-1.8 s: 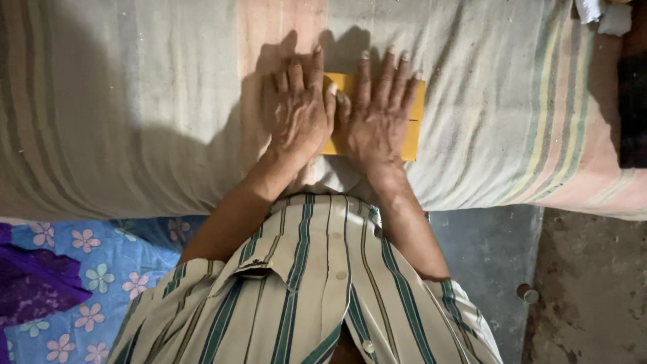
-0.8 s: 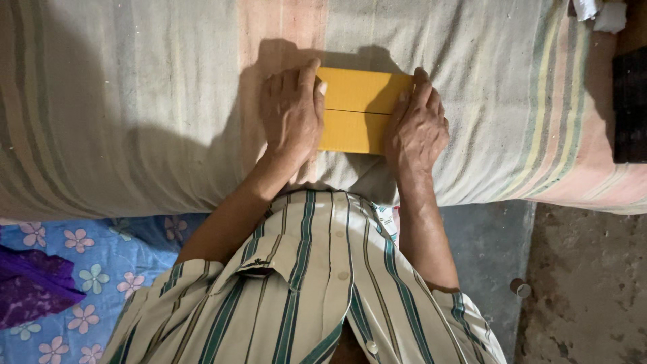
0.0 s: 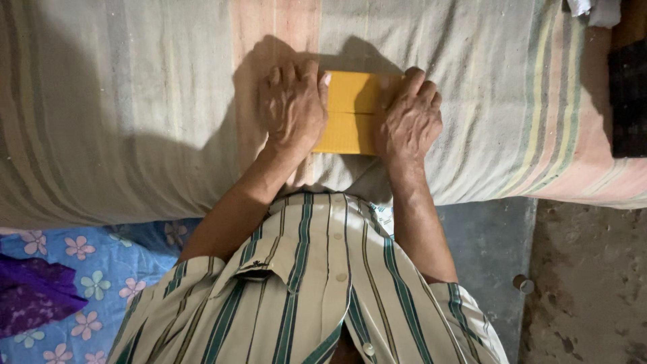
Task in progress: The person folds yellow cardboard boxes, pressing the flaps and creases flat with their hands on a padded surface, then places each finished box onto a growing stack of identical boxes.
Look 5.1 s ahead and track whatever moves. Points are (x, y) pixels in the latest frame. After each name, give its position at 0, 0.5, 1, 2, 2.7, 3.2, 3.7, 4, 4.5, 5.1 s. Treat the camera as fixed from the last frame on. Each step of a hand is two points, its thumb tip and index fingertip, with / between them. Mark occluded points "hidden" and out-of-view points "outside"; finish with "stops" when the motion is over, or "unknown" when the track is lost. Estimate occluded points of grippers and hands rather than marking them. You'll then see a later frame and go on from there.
small yellow cardboard box: (354, 113) (354, 112) (360, 113) (358, 113) (352, 113) (354, 112) (360, 116) (359, 127) (355, 95) (346, 107)
left hand: (332, 78)/(310, 67) (341, 77)/(312, 61) (326, 110)/(326, 69) (348, 95)/(339, 55) (319, 76)/(307, 42) (329, 90)/(294, 51) (323, 104)/(297, 68) (322, 128)/(295, 77) (291, 98)/(306, 79) (289, 159)/(286, 93)
right hand: (384, 78)/(409, 73) (386, 74)/(408, 78) (388, 103)/(407, 71) (358, 94)/(378, 57) (382, 76)/(403, 43) (389, 84)/(415, 54) (390, 107)/(407, 105) (390, 137)/(411, 108) (398, 123)/(406, 89) (293, 105)/(314, 58)

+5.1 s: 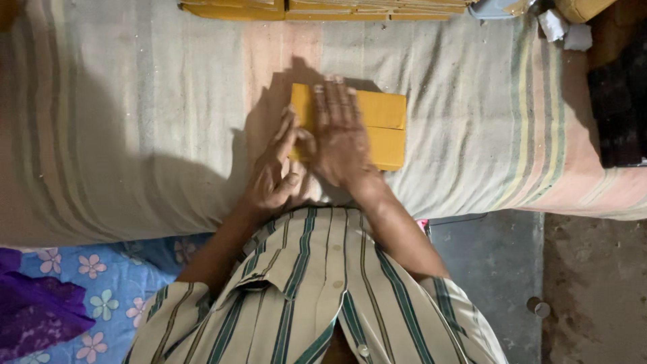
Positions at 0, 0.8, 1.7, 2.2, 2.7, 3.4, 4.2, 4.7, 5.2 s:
left hand: (295, 174)/(292, 115) (353, 106)/(336, 81) (331, 97)/(332, 90) (346, 122)/(342, 82) (326, 178)/(322, 104) (330, 174)/(318, 107) (344, 119)/(329, 81) (341, 115)/(320, 80) (341, 105)/(325, 68)
right hand: (298, 127)/(317, 84) (370, 110)/(393, 84) (354, 99)/(358, 92) (361, 112)/(381, 89) (356, 177)/(381, 102) (360, 172)/(387, 108) (358, 123)/(389, 91) (360, 112)/(384, 79) (357, 100)/(378, 69)

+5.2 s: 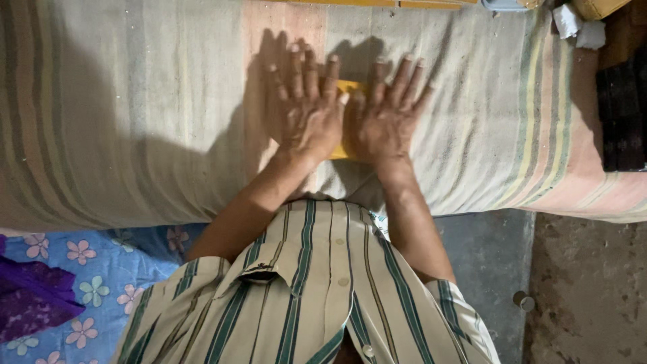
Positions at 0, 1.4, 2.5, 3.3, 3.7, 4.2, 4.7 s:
left hand: (342, 95)/(327, 55) (315, 74)/(294, 37) (344, 88)/(332, 65) (342, 100)/(316, 57) (346, 101)/(314, 58) (338, 90)/(341, 66) (352, 97)/(329, 73)
right hand: (359, 90)/(382, 59) (392, 84)/(423, 55) (358, 89)/(376, 71) (371, 94)/(410, 64) (367, 99)/(416, 66) (360, 95)/(364, 69) (371, 98)/(389, 72)

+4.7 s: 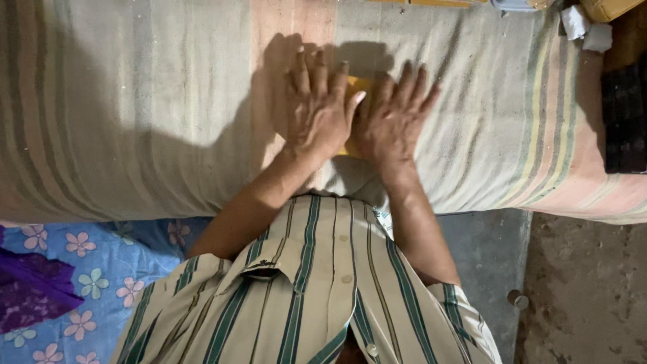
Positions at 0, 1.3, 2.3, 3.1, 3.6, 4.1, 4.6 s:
yellow cardboard box with flaps: hidden outside outside outside (377, 93) (380, 76) (389, 74)
left hand: (357, 93)/(335, 68) outside outside (27, 10)/outside (253, 65)/(265, 54) (254, 47)/(273, 25) (299, 31)/(330, 11)
right hand: (376, 95)/(395, 69) (404, 137)/(428, 103) (372, 144)/(404, 108) (373, 140)/(403, 108) (464, 121)/(477, 90) (473, 102)/(471, 77) (436, 121)/(453, 89)

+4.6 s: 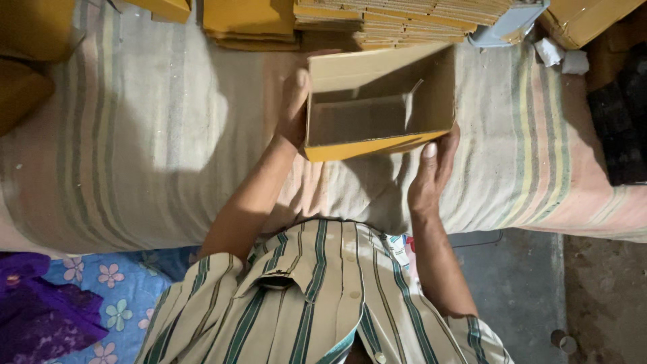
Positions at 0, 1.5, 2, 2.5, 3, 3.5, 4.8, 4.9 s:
left hand: (302, 77)/(329, 61) (355, 110)/(346, 37) (351, 138)/(350, 37) (330, 98)/(305, 32) (347, 124)/(341, 108) (337, 97)/(307, 37) (345, 113)/(341, 84) (348, 99)/(340, 86)
right hand: (432, 145)/(445, 116) (463, 128)/(458, 93) (458, 145)/(446, 103) (418, 137)/(414, 108) (429, 134)/(409, 124) (423, 122)/(465, 84) (381, 94)/(405, 59) (390, 94)/(414, 61)

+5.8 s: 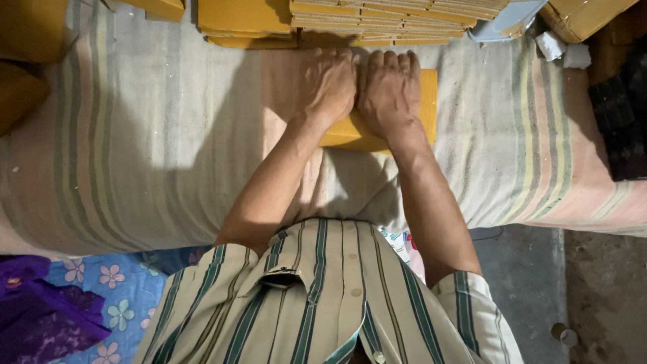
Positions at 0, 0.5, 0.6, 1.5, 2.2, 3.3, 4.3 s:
left hand: (353, 60)/(347, 64) (354, 62)/(346, 67) (350, 65)/(344, 65) (351, 68)/(342, 71) (354, 68)/(343, 71) (361, 71)/(356, 63) (323, 128)/(332, 70)
right hand: (362, 75)/(381, 59) (378, 68)/(389, 80) (365, 68)/(374, 73) (392, 70)/(403, 71) (408, 68)/(417, 73) (377, 79)/(381, 75) (384, 155)/(423, 84)

